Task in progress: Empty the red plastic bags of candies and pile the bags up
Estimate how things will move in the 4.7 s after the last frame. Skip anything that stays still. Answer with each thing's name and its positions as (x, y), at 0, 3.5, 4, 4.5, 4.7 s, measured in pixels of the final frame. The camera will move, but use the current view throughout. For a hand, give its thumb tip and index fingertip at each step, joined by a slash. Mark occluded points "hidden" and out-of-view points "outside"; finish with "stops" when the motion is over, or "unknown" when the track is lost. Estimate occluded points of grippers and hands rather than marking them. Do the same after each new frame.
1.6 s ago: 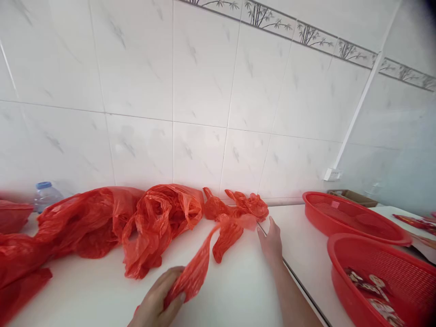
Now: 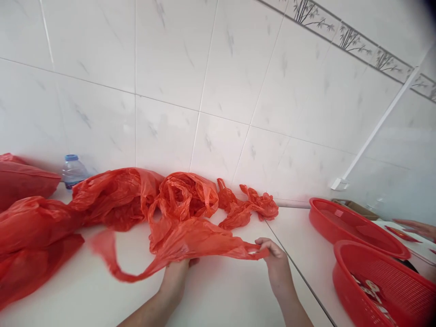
red plastic bag: (191, 243) (224, 284) (217, 287) (216, 290) (218, 283)
left hand: (196, 243)/(196, 238) (202, 273)/(210, 278) unknown
right hand: (259, 249)/(258, 252) (234, 271)/(228, 255) (243, 274)/(232, 260) (245, 289)/(238, 279) (251, 295)/(234, 275)

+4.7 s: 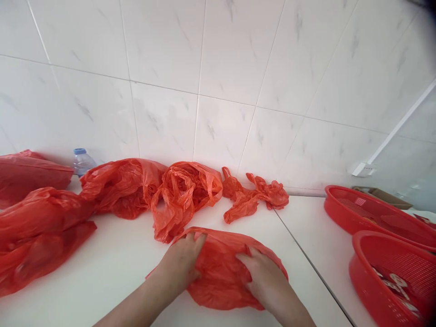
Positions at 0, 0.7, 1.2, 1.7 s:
red plastic bag: (221, 270) (224, 274) (227, 278) (233, 276)
left hand: (189, 272)/(204, 238) (189, 249)/(212, 238) (205, 245)/(217, 243) (213, 271)/(217, 269)
right hand: (256, 284)/(238, 263) (253, 279)/(244, 272) (249, 254)/(244, 239) (251, 250)/(248, 243)

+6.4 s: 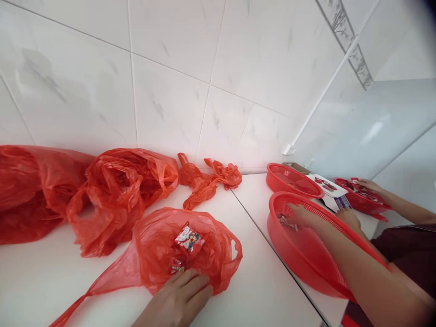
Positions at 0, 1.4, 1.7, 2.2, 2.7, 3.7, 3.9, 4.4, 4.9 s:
red plastic bag: (181, 253) (184, 257) (182, 258) (185, 261) (183, 255) (183, 260) (189, 243) (186, 266) (178, 286)
handful of wrapped candies: hidden (222, 227) (202, 249) (202, 249) hidden hidden hidden hidden hidden
left hand: (205, 304)/(215, 291) (211, 310)/(209, 305) (199, 320)/(202, 316) (135, 245)/(128, 228) (107, 231)/(109, 242) (156, 255)/(163, 251) (158, 227)/(160, 239) (176, 245)/(172, 261) (173, 249)/(176, 256)

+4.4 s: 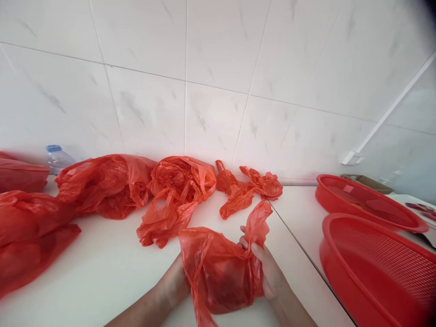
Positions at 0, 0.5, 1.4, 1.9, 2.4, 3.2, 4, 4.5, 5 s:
red plastic bag: (223, 271) (215, 289) (199, 305) (217, 301) (220, 293) (224, 295) (221, 307) (227, 318) (229, 311)
right hand: (251, 244)/(246, 232) (241, 240)/(233, 251) (210, 299)/(215, 245) (217, 275)/(224, 275) (236, 248)/(228, 257) (235, 249)/(238, 262) (225, 278)/(230, 260) (234, 272)/(225, 260) (233, 266)/(222, 254)

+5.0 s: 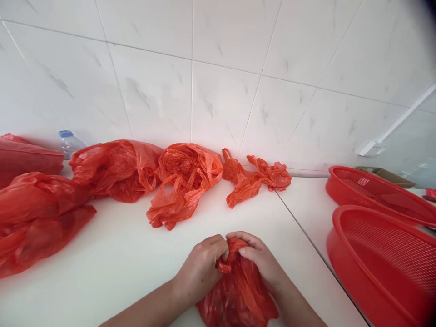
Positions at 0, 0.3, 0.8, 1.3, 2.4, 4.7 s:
red plastic bag: (235, 289) (240, 286) (258, 262) (253, 268) (240, 286) (85, 249)
left hand: (216, 265)/(220, 265) (220, 258)/(226, 263) (250, 305)/outside (234, 280)/(230, 264) (218, 226)/(213, 234) (51, 235)/(56, 229)
right hand: (239, 249)/(229, 239) (250, 234)/(251, 230) (266, 224)/(270, 217) (270, 222)/(267, 213) (243, 258)/(236, 242) (247, 235)/(242, 231)

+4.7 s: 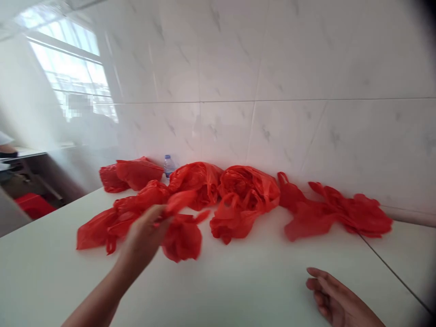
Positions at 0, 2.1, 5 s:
red plastic bag: (181, 234) (168, 229) (168, 229)
red plastic bag: (232, 221) (314, 274) (291, 311)
left hand: (173, 218)/(174, 215) (285, 315)/(282, 279) (280, 292)/(296, 284)
right hand: (319, 279)/(309, 272) (356, 275)/(352, 274) (342, 276)/(337, 289)

